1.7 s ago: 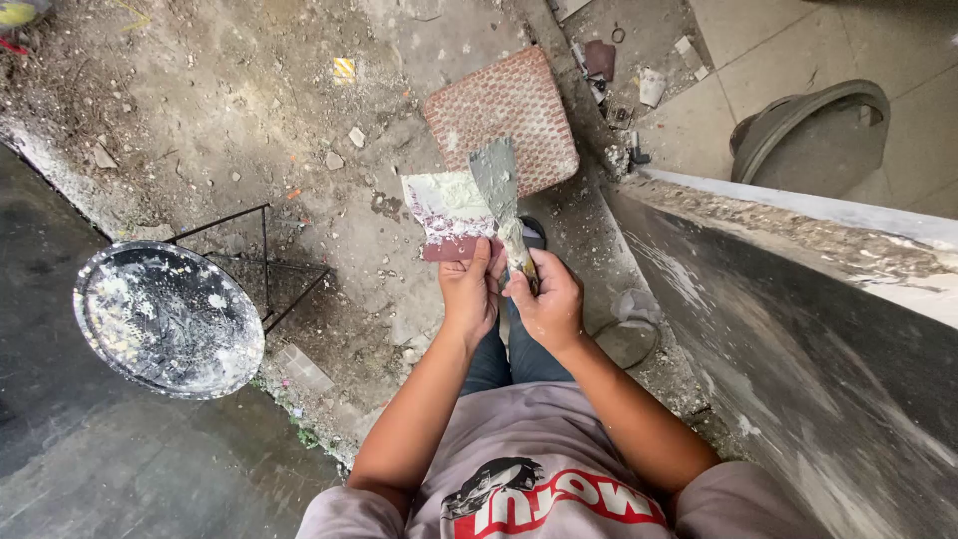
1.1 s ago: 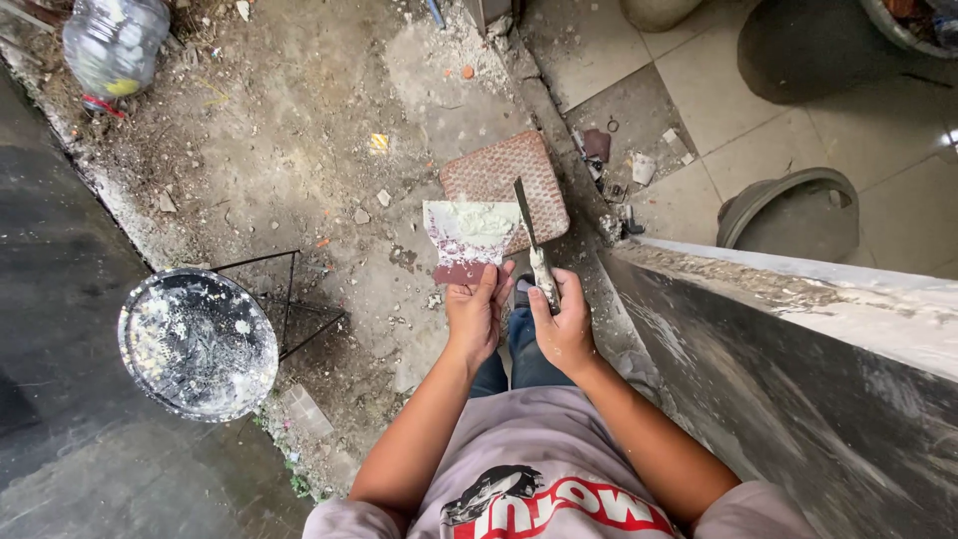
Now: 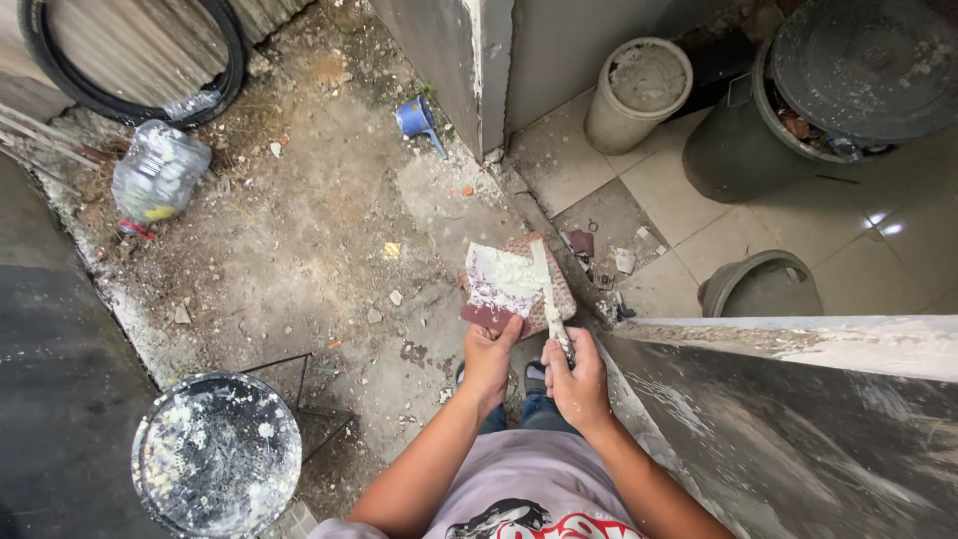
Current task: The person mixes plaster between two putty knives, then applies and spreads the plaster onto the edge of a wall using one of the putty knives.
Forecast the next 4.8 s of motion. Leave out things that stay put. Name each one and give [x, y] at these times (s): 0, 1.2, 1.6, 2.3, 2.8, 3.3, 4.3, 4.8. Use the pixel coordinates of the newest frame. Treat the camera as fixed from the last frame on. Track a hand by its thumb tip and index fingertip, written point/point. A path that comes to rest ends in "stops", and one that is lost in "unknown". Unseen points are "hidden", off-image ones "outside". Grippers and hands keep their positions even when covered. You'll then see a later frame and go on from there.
maroon plastic scraper: [500, 289] [456, 222] [449, 211] [436, 206] [436, 202] [438, 196] [431, 201] [409, 183]
yellow-handled metal putty knife: [549, 299] [508, 239] [510, 234] [524, 259] [513, 233] [510, 218] [527, 225] [521, 224]
left hand: [519, 318]/[519, 308] [469, 252]/[471, 245] [461, 247]/[466, 237] [447, 244]/[450, 241] [451, 240]/[451, 230] [454, 232]/[454, 223] [444, 235]/[445, 231] [420, 220]/[416, 211]
right hand: [552, 344]/[551, 341] [495, 288]/[492, 298] [491, 285]/[488, 290] [509, 316]/[501, 315] [506, 292]/[496, 297] [511, 279]/[499, 277] [527, 278]/[519, 287] [528, 281]/[522, 293]

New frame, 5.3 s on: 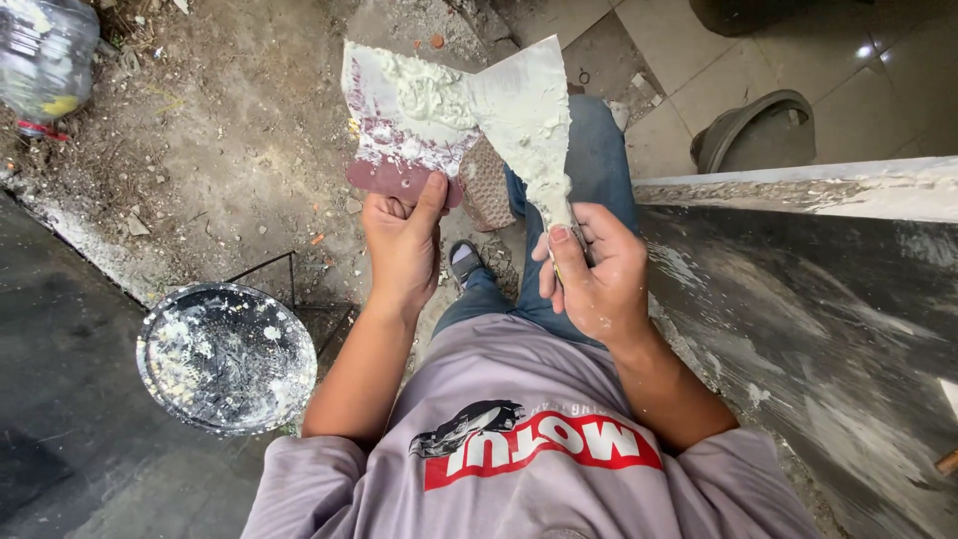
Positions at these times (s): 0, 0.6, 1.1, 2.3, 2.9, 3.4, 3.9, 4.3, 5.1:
maroon plastic scraper: [409, 124] [417, 129] [421, 142] [425, 128] [428, 95] [440, 67] [437, 18] outside hidden
yellow-handled metal putty knife: [537, 144] [530, 141] [533, 155] [536, 135] [543, 98] [552, 72] [566, 19] outside hidden
left hand: [437, 177]/[426, 164] [449, 188]/[442, 173] [456, 201]/[453, 190] [463, 179]/[455, 159] [466, 148]/[463, 133] [477, 120]/[475, 106] [476, 73]/[474, 59] [481, 10]/outside unknown
right hand: [558, 229]/[548, 230] [532, 226]/[534, 221] [529, 233]/[536, 224] [547, 215]/[541, 193] [554, 182]/[546, 162] [567, 158]/[558, 137] [578, 116]/[571, 90] [615, 39]/[601, 20] unknown

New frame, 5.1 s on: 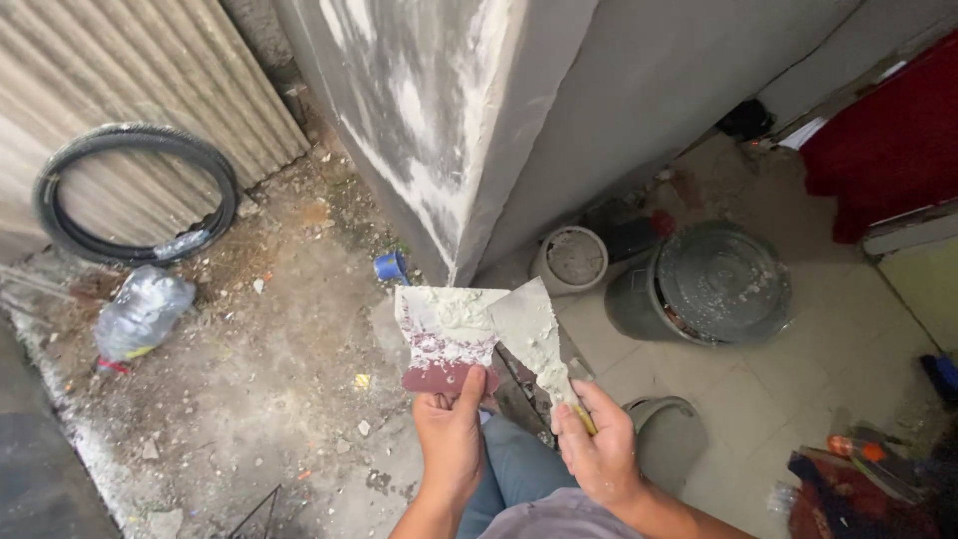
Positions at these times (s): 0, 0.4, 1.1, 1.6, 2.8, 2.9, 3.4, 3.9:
maroon plastic scraper: [449, 338] [434, 293] [534, 256] [696, 331] [940, 483] outside outside outside
yellow-handled metal putty knife: [540, 344] [557, 312] [685, 356] [883, 497] outside outside outside outside
left hand: [478, 371]/[476, 363] [459, 338]/[459, 335] [527, 320]/[529, 313] [670, 391]/[666, 385] [875, 531]/[890, 511] outside/[916, 524] outside outside
right hand: [562, 409]/[555, 393] [576, 388]/[573, 366] [670, 455]/[704, 425] outside outside outside outside outside

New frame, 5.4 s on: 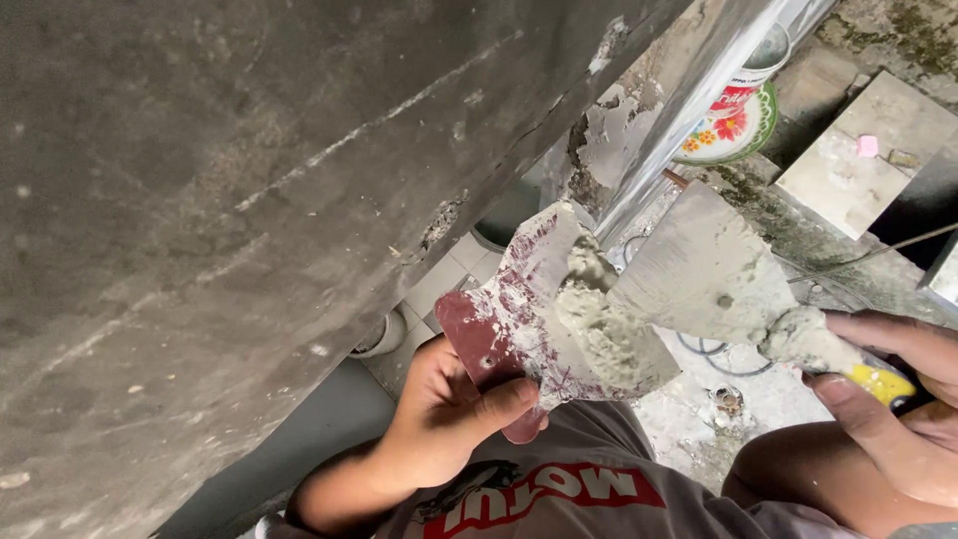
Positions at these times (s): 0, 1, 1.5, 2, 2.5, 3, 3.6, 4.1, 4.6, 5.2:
maroon plastic scraper: [546, 322] [552, 275] [539, 271] [523, 292] [502, 320] [478, 297] [484, 225] [484, 219] [453, 267] [448, 291]
yellow-handled metal putty knife: [738, 296] [768, 279] [727, 276] [719, 263] [757, 205] [682, 147] [637, 60] [651, 59] [548, 115] [542, 113]
left hand: [525, 392]/[531, 366] [548, 332]/[543, 319] [541, 319]/[537, 314] [512, 339]/[508, 328] [478, 383]/[484, 362] [448, 360]/[457, 340] [450, 285]/[458, 251] [444, 280]/[461, 239] [416, 319]/[434, 284] [401, 353]/[427, 304]
right hand: [825, 378]/[827, 325] [850, 384]/[862, 326] [821, 364]/[815, 314] [827, 350]/[797, 309] [788, 318]/[785, 309] [680, 268]/[706, 219] [645, 177]/[685, 121] [623, 154]/[681, 112] [583, 160]/[585, 145] [576, 152]/[563, 149]

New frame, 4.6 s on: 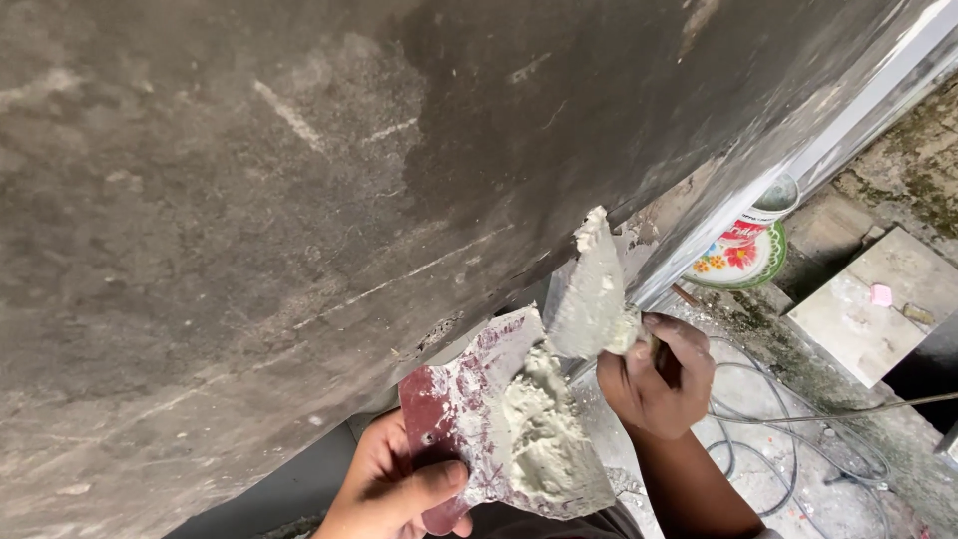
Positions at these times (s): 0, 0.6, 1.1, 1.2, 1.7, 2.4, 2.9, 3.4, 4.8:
maroon plastic scraper: [498, 422] [490, 440] [491, 443] [491, 444] [490, 447] [489, 458] [503, 471] [547, 464] [508, 470]
yellow-handled metal putty knife: [600, 299] [595, 293] [600, 297] [606, 303] [608, 293] [642, 301] [627, 307] [591, 285] [606, 305]
left hand: [461, 471]/[478, 431] [440, 498]/[468, 447] [443, 500]/[471, 448] [441, 498]/[470, 446] [443, 498]/[469, 447] [447, 507]/[468, 447] [458, 526]/[479, 474] [495, 535]/[531, 485] [461, 536]/[489, 483]
right hand: [625, 338]/[631, 342] [619, 325]/[611, 337] [613, 325]/[613, 341] [612, 328]/[615, 348] [624, 326]/[625, 348] [647, 336]/[646, 359] [636, 342]/[636, 365] [624, 332]/[656, 323] [624, 331]/[637, 352]

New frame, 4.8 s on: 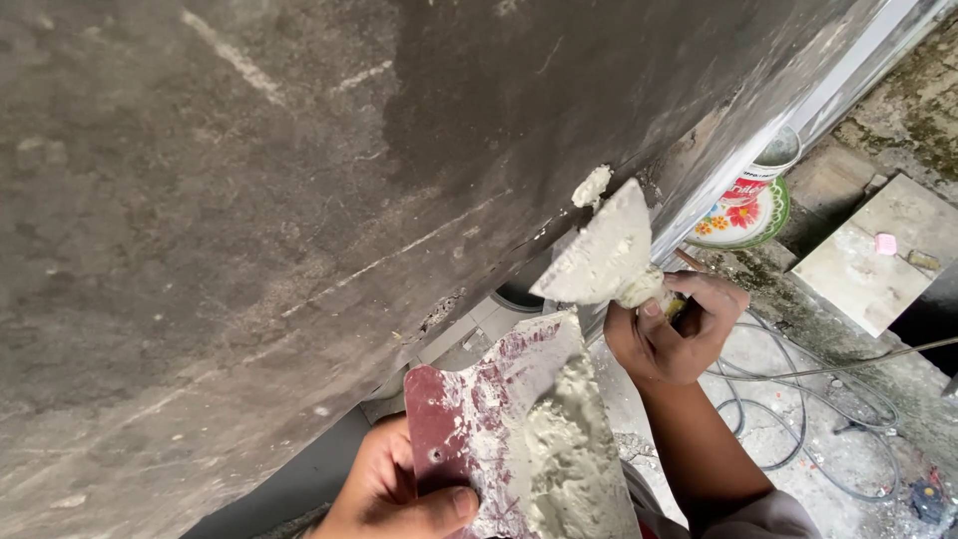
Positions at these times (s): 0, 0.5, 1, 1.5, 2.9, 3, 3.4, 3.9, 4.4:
maroon plastic scraper: [513, 434] [497, 438] [495, 436] [492, 436] [501, 448] [500, 446] [499, 439] [503, 431] [511, 431]
yellow-handled metal putty knife: [609, 259] [598, 260] [593, 252] [599, 262] [596, 257] [614, 259] [619, 257] [647, 257] [782, 334]
left hand: [468, 503]/[495, 449] [452, 507]/[479, 451] [447, 508]/[479, 452] [444, 502]/[471, 448] [450, 515]/[478, 460] [449, 514]/[477, 455] [448, 504]/[473, 452] [450, 493]/[469, 452] [466, 485]/[483, 459]
right hand: [630, 286]/[644, 305] [628, 283]/[639, 307] [629, 281]/[638, 301] [628, 287]/[635, 308] [632, 280]/[642, 305] [637, 286]/[642, 305] [642, 281]/[651, 304] [661, 278]/[674, 300] [700, 349]/[747, 325]

